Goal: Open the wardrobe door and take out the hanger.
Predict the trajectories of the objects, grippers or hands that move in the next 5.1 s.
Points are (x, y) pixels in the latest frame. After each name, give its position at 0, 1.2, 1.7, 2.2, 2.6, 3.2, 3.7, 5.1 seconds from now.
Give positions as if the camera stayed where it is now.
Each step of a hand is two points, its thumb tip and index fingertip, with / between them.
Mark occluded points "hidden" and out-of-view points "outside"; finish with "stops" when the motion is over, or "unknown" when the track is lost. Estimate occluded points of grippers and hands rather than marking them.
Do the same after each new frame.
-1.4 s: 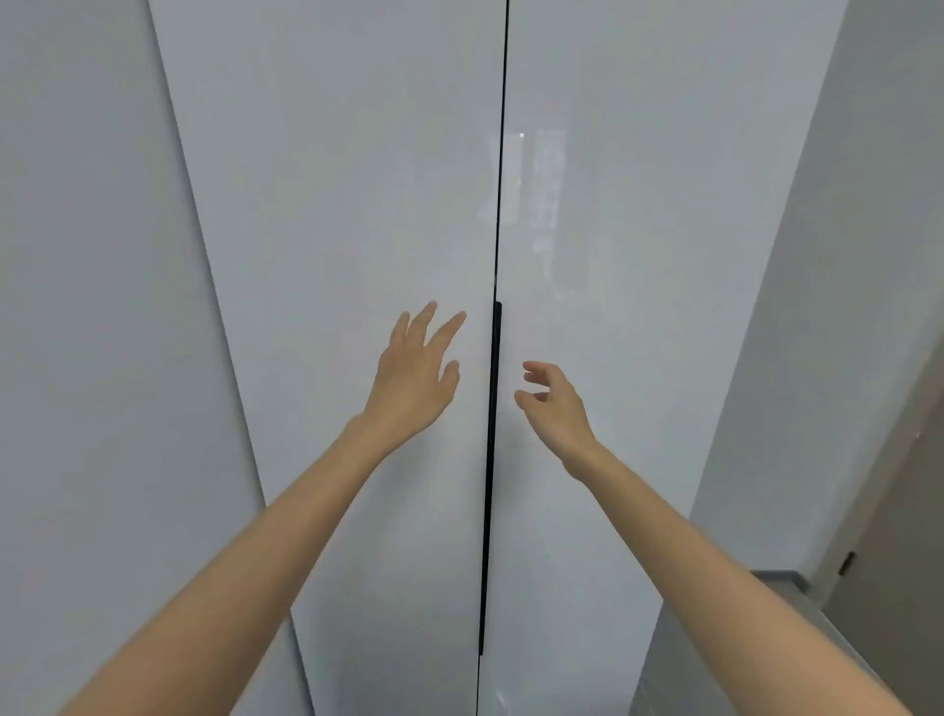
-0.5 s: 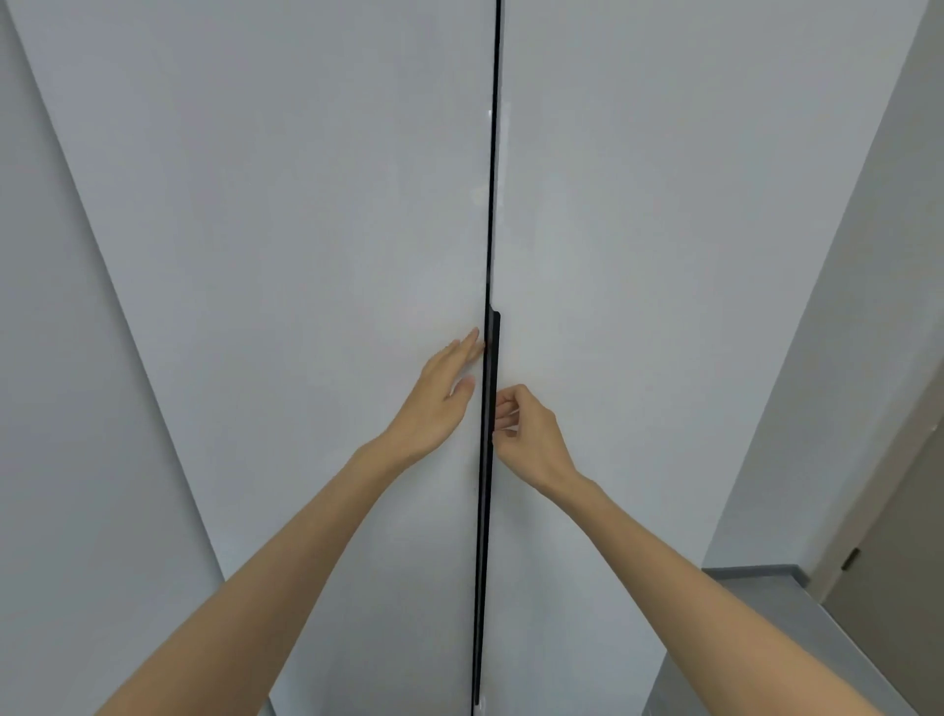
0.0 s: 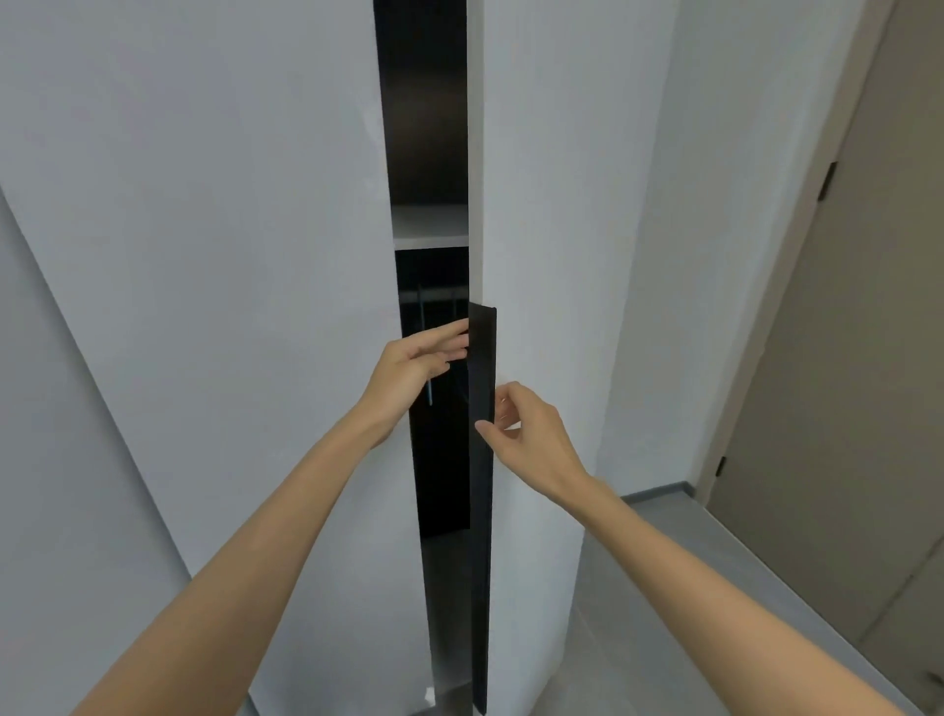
white wardrobe door with black handle: (549, 347) (737, 401) (629, 428) stops
plain white wardrobe door: (251, 354) (251, 354) (251, 354) (251, 354) (286, 360) (294, 386) (275, 448) (0, 490)
left hand: (443, 359)/(472, 319) (878, 373)/(884, 334) (562, 386)/(586, 361) (319, 410)/(312, 360) (337, 399)/(301, 345) (389, 438)/(331, 360) (420, 507)/(341, 428) outside
right hand: (475, 419)/(486, 406) (851, 463)/(880, 433) (626, 468)/(617, 435) (426, 378)/(431, 348) (386, 339)/(400, 310) (399, 366)/(399, 339) (385, 425)/(361, 387) outside

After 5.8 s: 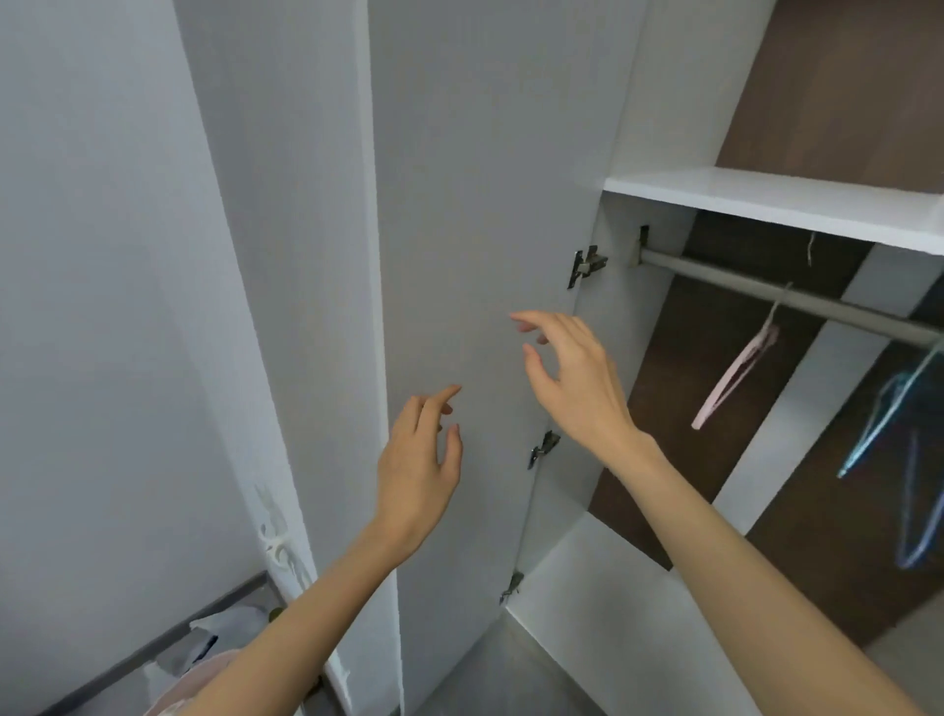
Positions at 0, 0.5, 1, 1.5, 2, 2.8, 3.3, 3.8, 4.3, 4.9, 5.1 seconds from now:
pale pink hanger: (740, 369) (740, 369) (740, 369) (740, 369) (798, 379) (818, 396) (842, 396) (833, 384) (857, 394) (870, 409) (876, 411)
pair of blue hangers: (903, 458) (903, 458) (903, 458) (877, 419) (835, 397) (825, 399) (852, 391) (862, 392) (882, 403) stops
left hand: (452, 424)/(458, 384) (666, 470)/(685, 437) (782, 391)/(786, 355) (760, 362)/(751, 348) (809, 373)/(814, 369) (781, 354)/(792, 352) (817, 343)/(825, 342) (809, 346)/(822, 342) (843, 352)/(846, 359) (884, 354)/(889, 362) (886, 355)/(892, 363)
right hand: (532, 348)/(517, 316) (848, 502)/(849, 466) outside (862, 397)/(910, 414) (825, 397)/(817, 394) (803, 393)/(809, 395) (839, 378)/(835, 379) (848, 373)/(846, 390) (882, 380)/(859, 397) (882, 394)/(858, 417) (901, 390)/(862, 414)

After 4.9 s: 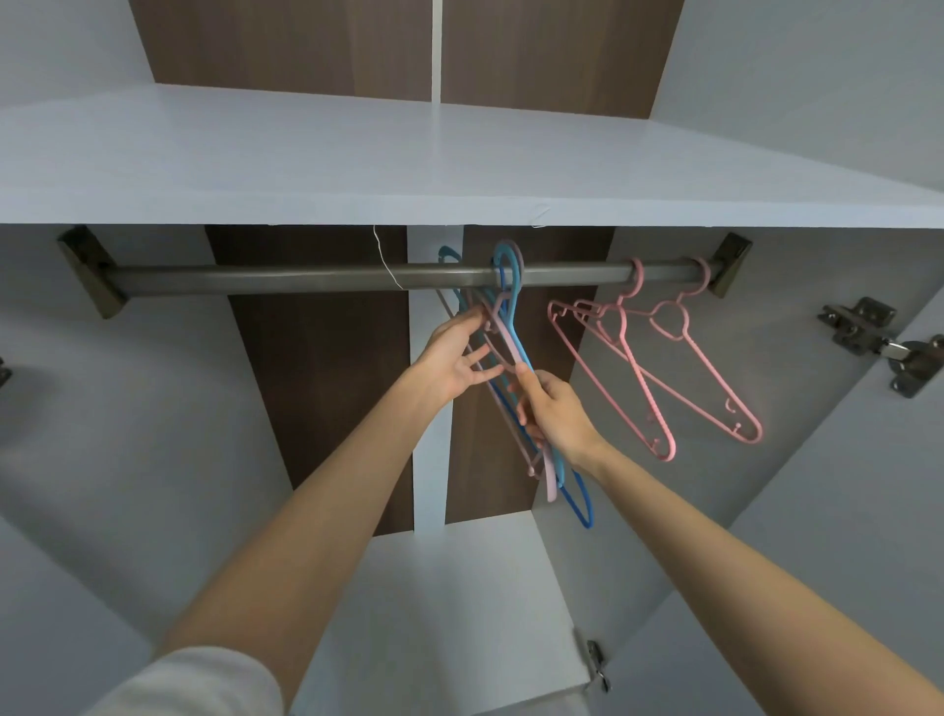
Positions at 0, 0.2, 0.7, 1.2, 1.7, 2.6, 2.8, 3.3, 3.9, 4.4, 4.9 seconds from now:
pale pink hanger: (513, 381) (520, 381) (524, 374) (531, 378) (561, 435) outside outside outside hidden hidden hidden
pair of blue hangers: (528, 384) (530, 384) (527, 364) (537, 373) (563, 423) outside outside outside hidden hidden hidden
left hand: (493, 313)/(494, 313) (494, 313)/(498, 314) (500, 302)/(515, 314) (501, 303)/(514, 317) (530, 360)/(544, 374) outside/(679, 622) outside/(720, 707) outside unknown
right hand: (517, 364)/(508, 393) (529, 354)/(509, 388) (538, 355)/(521, 368) (551, 349)/(539, 368) (583, 419)/(573, 433) outside outside outside unknown

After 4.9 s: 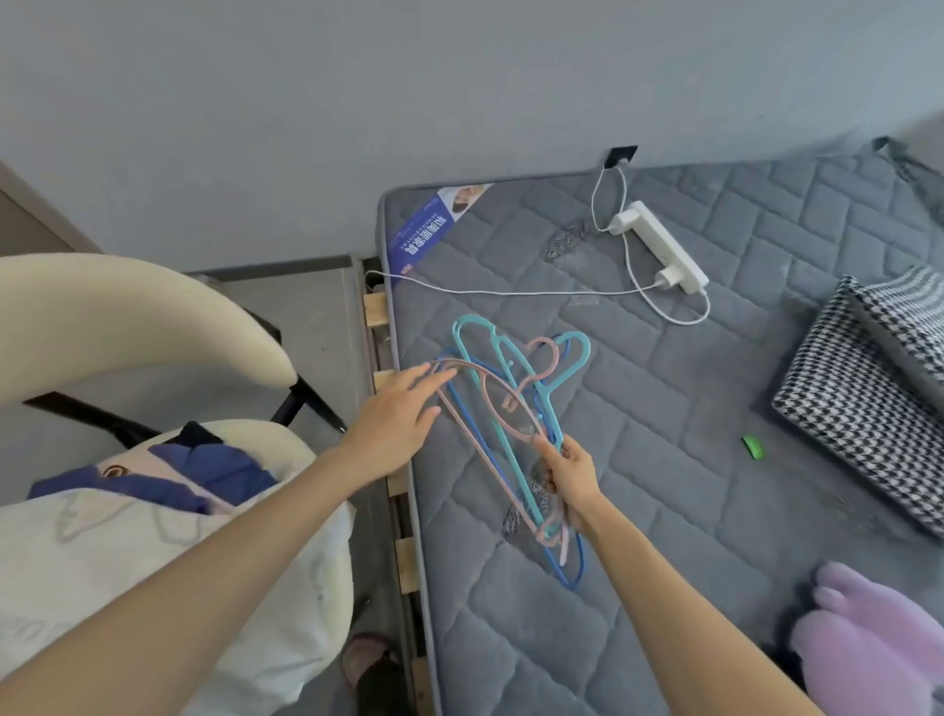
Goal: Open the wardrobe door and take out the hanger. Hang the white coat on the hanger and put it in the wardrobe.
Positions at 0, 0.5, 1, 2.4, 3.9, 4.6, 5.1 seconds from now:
pale pink hanger: (499, 428) (479, 423) (453, 421) stops
pair of blue hangers: (524, 428) (495, 428) (472, 430) stops
left hand: (437, 401)/(454, 360) (425, 405)/(436, 372) (340, 417)/(351, 378) unknown
right hand: (536, 438)/(536, 444) (526, 460)/(536, 439) (446, 453)/(436, 439) unknown

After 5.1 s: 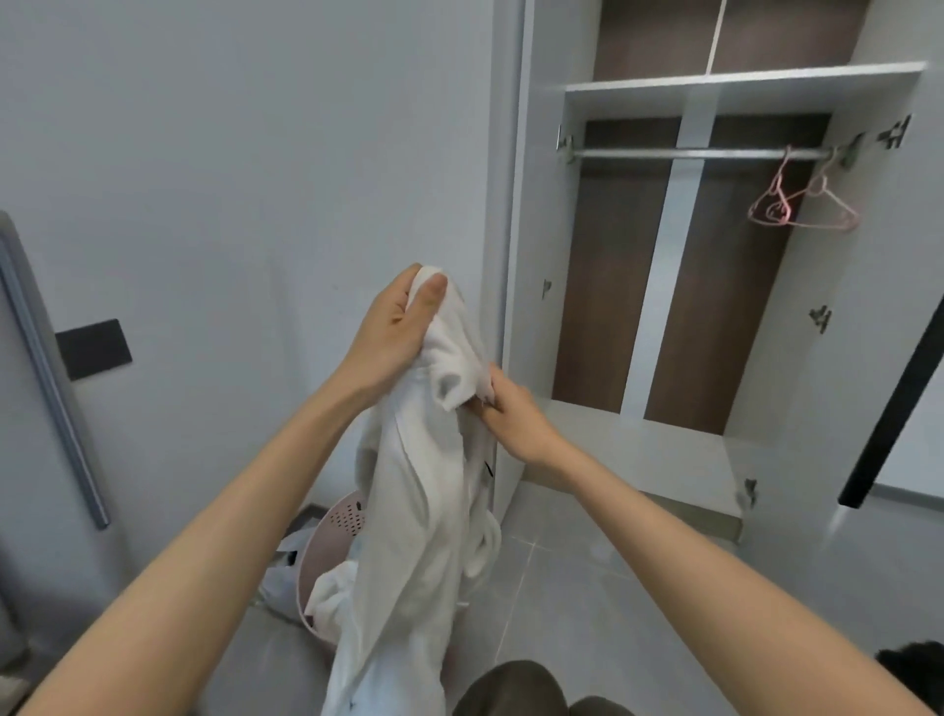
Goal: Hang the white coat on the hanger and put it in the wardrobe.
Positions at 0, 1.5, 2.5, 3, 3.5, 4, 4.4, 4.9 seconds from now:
white coat with red stripes: (420, 502) (837, 267) outside outside outside outside outside outside
left hand: (441, 274)/(437, 308) (863, 52)/(888, 30) outside outside (906, 177)/(936, 173) outside outside outside
right hand: (460, 394)/(463, 383) outside outside outside outside unknown

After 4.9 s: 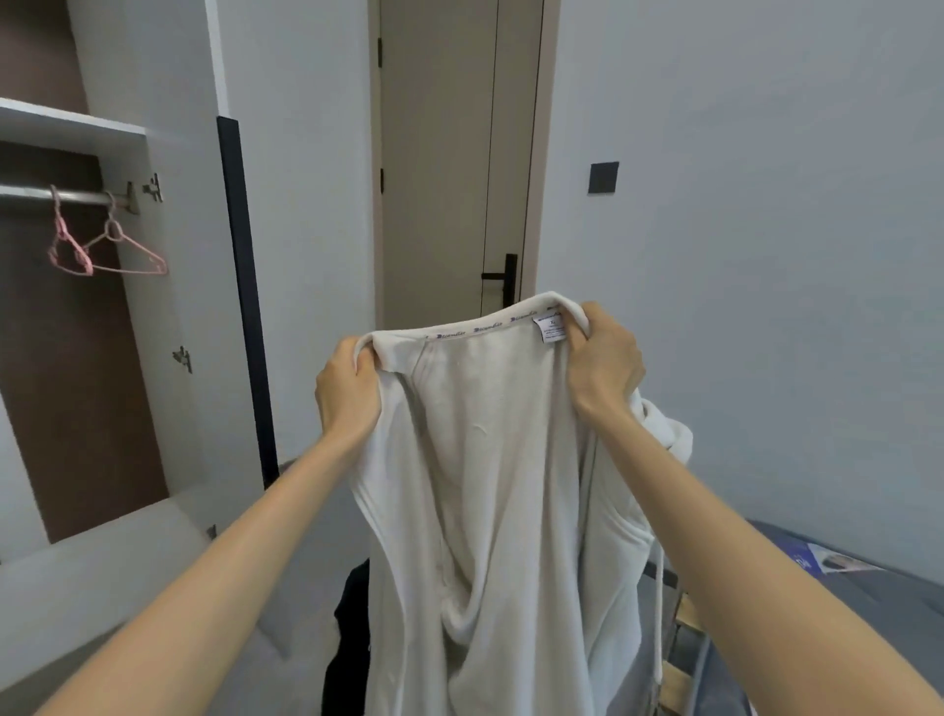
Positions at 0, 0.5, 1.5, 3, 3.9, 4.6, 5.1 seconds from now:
pale pink hanger: outside outside outside (808, 669) (724, 663) outside (628, 705)
white coat with red stripes: (501, 517) (495, 606) (508, 677) (492, 695) stops
left hand: (356, 347)/(371, 340) (406, 445)/(419, 443) (499, 660)/(515, 613) (660, 661)/(665, 615) (631, 618)/(633, 563) (515, 625)/(527, 611) (458, 631)/(446, 596)
right hand: (584, 309)/(581, 333) (543, 432)/(536, 447) (580, 649)/(570, 616) outside (790, 703)/(779, 705) (568, 679)/(566, 677) (660, 622)/(635, 636)

